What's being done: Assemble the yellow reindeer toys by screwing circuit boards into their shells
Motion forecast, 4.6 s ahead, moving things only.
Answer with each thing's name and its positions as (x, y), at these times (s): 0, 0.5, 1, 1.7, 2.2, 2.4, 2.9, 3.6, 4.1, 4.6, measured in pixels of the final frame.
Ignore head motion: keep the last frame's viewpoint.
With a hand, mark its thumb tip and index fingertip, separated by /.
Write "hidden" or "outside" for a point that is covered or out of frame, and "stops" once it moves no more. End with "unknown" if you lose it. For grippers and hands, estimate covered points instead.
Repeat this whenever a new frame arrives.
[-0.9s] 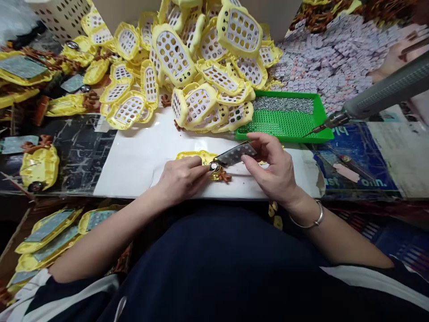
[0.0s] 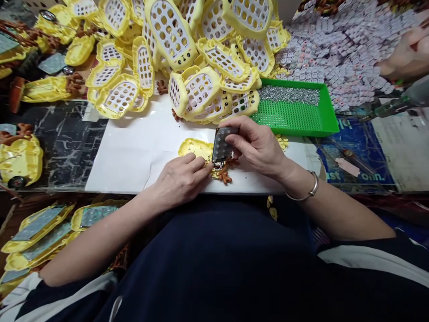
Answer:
green circuit board with button pads: (225, 144) (221, 148) (211, 149) (206, 148) (206, 149) (206, 149) (205, 151) (205, 151) (206, 153) (215, 162)
yellow reindeer shell with brown antlers: (201, 152) (201, 151) (200, 154) (200, 157) (200, 157) (200, 158) (199, 158) (199, 159) (202, 161) (212, 168)
left hand: (210, 173)/(211, 169) (214, 163)/(207, 170) (211, 172)/(207, 172) (212, 175)/(211, 169) (215, 173)/(210, 170) (216, 173)/(212, 168) (216, 174)/(210, 169) (216, 174)/(210, 170) (195, 173)/(196, 144) (210, 182)/(200, 140)
right hand: (225, 137)/(218, 129) (224, 142)/(211, 133) (219, 153)/(201, 124) (213, 153)/(206, 141) (215, 150)/(204, 142) (215, 150)/(204, 143) (213, 150)/(204, 144) (213, 152)/(206, 145) (212, 152)/(205, 146) (218, 157)/(212, 154)

